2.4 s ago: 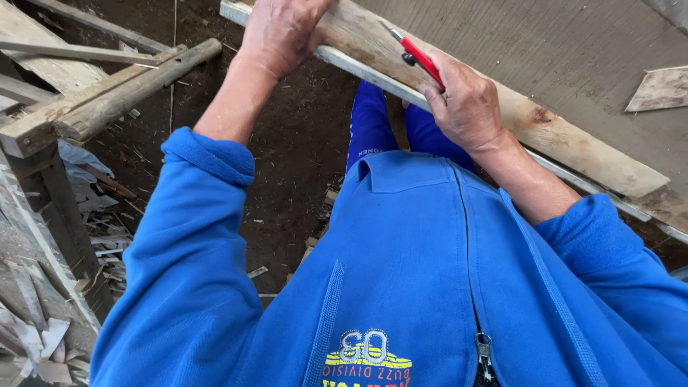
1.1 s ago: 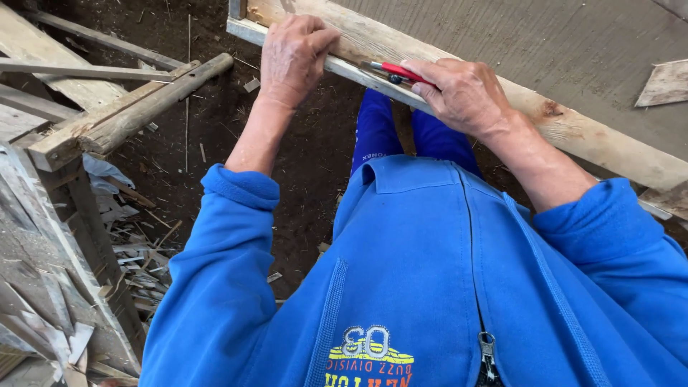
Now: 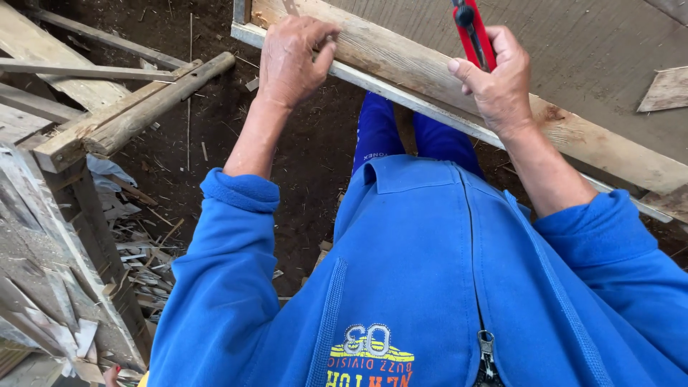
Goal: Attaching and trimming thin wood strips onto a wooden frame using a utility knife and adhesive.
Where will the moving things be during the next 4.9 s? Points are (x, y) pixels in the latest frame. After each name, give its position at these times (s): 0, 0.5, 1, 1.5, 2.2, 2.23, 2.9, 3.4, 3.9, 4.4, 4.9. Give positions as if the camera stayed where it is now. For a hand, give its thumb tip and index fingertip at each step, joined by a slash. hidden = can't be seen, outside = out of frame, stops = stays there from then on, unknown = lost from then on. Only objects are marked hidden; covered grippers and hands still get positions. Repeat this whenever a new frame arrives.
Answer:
red utility knife: (473, 32) (468, 80) (462, 87) (475, 91) (669, 166) (673, 169) (656, 164) (654, 160) (653, 163) (553, 60) outside
long pale wood veneer strip: (473, 84) (474, 92) (473, 97) (469, 101) (500, 110) (500, 109) (487, 102) (482, 102) (483, 103) (476, 104) (406, 68)
left hand: (334, 43)/(334, 37) (331, 32)/(330, 19) (335, 40)/(331, 18) (341, 41)/(351, 23) (396, 70)/(404, 51) (395, 70)/(404, 51) (374, 61)/(357, 23) (346, 34)/(331, 11) (307, 12)/outside (310, 17)/outside (299, 9)/outside
right hand: (451, 61)/(469, 43) (468, 88)/(477, 83) (469, 96)/(473, 91) (481, 100)/(488, 94) (655, 170)/(668, 168) (655, 176)/(671, 173) (636, 170)/(654, 169) (631, 164)/(643, 167) (633, 169)/(644, 168) (537, 81)/(553, 71) outside

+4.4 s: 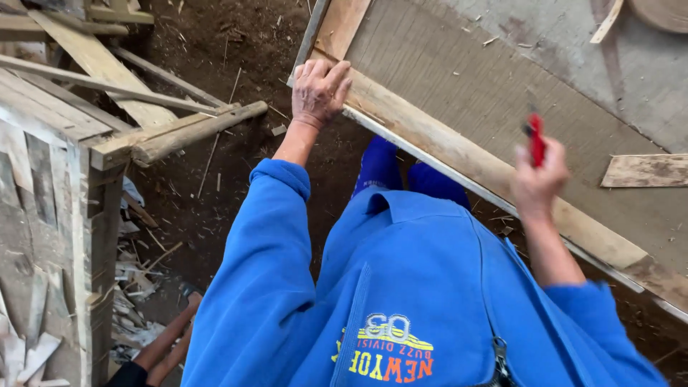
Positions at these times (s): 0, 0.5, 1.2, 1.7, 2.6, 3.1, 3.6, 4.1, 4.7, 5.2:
red utility knife: (535, 138) (359, 19) (353, 23) (350, 29) (584, 228) (598, 237) (604, 241) (606, 238) (606, 236) (644, 260)
long pale wood veneer strip: (473, 161) (388, 108) (376, 93) (428, 129) (498, 176) (487, 173) (499, 179) (507, 172) (512, 167) (536, 176)
left hand: (351, 80)/(346, 67) (345, 73)/(344, 60) (336, 75)/(331, 46) (334, 73)/(332, 50) (330, 74)/(331, 57) (327, 70)/(319, 57) (326, 67)/(335, 57) (334, 65)/(332, 62) (331, 74)/(329, 60) (422, 75)/(433, 62)
right hand: (523, 151)/(535, 146) (349, 50)/(369, 38) (339, 53)/(365, 39) (345, 59)/(363, 41) (574, 228)/(584, 237) (597, 241)/(609, 247) (604, 249)/(625, 241) (595, 244)/(612, 247) (598, 242)/(611, 250) (626, 259)/(641, 265)

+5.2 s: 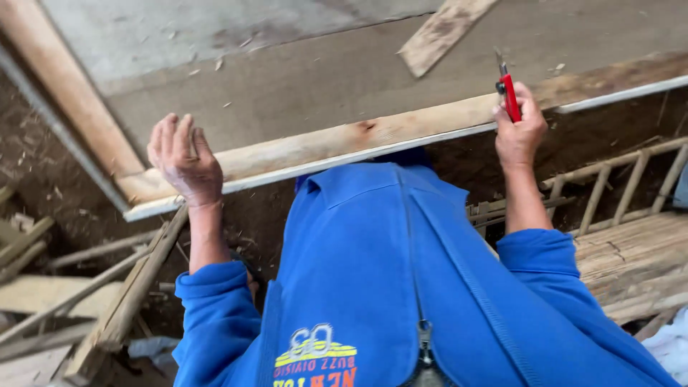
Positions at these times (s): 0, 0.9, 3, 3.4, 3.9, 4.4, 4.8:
red utility knife: (510, 97) (559, 14) (564, 18) (574, 15) (588, 5) (381, 16) (363, 16)
long pale wood veneer strip: (328, 142) (309, 148) stops
left hand: (200, 129)/(193, 117) (301, 12)/(276, 8) outside outside (337, 6)/(334, 9) (332, 16)/(332, 15) (329, 21)/(334, 21)
right hand: (498, 106)/(510, 103) (574, 31)/(577, 29) (560, 32)/(578, 33) (565, 33)/(579, 33) (570, 25)/(585, 22) (399, 28)/outside (386, 28)/(378, 1)

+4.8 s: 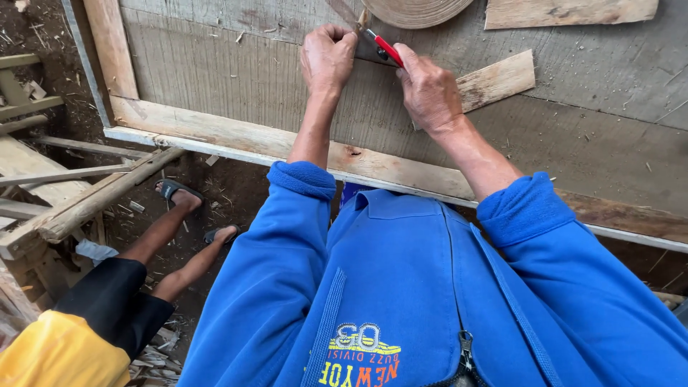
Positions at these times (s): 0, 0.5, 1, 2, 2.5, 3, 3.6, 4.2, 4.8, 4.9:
red utility knife: (388, 49) (394, 49) (393, 50) (467, 65) (459, 67) stops
small piece of brown perforated tape: (361, 22) (363, 19) (364, 17) (388, 92) (446, 87) (515, 123) (602, 143) (580, 129) (576, 130) (574, 129)
clear plastic cup with yellow sponge: hidden hidden hidden hidden outside outside (577, 127) stops
left hand: (349, 40)/(355, 43) (361, 24)/(351, 39) (357, 28)/(352, 36) (386, 83)/(377, 88) outside outside (565, 121)/(564, 98) (571, 118)/(586, 83) (567, 123)/(577, 83) (562, 121)/(574, 83)
right hand: (399, 71)/(398, 43) (401, 70)/(401, 42) (404, 67)/(400, 45) (403, 91)/(401, 84) (469, 94)/(464, 91) (530, 138)/(528, 138) (609, 143)/(599, 147) (590, 131)/(595, 128) (587, 133)/(601, 124) (581, 134)/(595, 127)

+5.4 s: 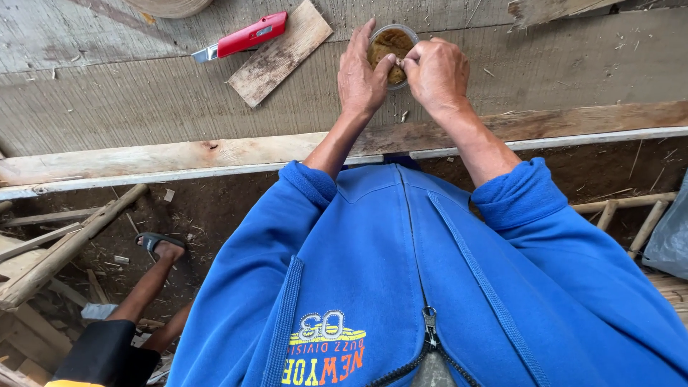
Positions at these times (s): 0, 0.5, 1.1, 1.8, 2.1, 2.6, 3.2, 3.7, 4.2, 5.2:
small piece of brown perforated tape: (398, 61) (402, 56) (370, 123) (346, 142) (344, 143) (345, 143) (342, 144) (344, 141) stops
left hand: (391, 57)/(371, 18) (366, 51)/(358, 45) (328, 142)/(333, 128) (325, 146)/(330, 131) (321, 148)/(332, 124) (323, 150)/(343, 135) (321, 150)/(341, 137) (328, 148)/(341, 135) (316, 148)/(312, 129) (287, 148)/(279, 134)
right hand: (405, 60)/(409, 62) (413, 62)/(417, 64) (378, 137)/(380, 140) (349, 153)/(349, 156) (348, 157)/(345, 155) (348, 153)/(346, 155) (344, 162)/(343, 161) (351, 144)/(343, 127) (353, 135)/(346, 119) (351, 140)/(346, 124)

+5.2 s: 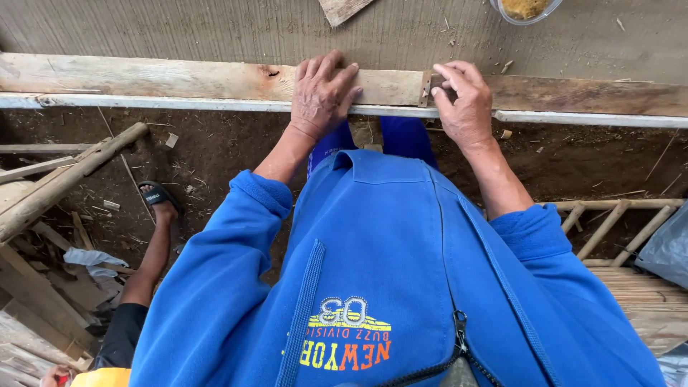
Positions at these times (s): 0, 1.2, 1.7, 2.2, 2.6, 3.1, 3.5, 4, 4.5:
left hand: (361, 87)/(354, 68) (361, 89)/(354, 68) (360, 87)/(354, 66) (360, 89)/(353, 68) (362, 89)/(355, 68) (360, 89)/(355, 69) (359, 90)/(354, 68) (375, 98)/(410, 76) (411, 97)/(427, 87)
right hand: (438, 88)/(438, 65) (425, 95)/(425, 75) (406, 120)/(425, 89) (411, 106)/(425, 85) (418, 111)/(422, 88) (414, 110)/(416, 104) (401, 118)/(419, 80) (404, 120)/(421, 87) (408, 123)/(425, 92)

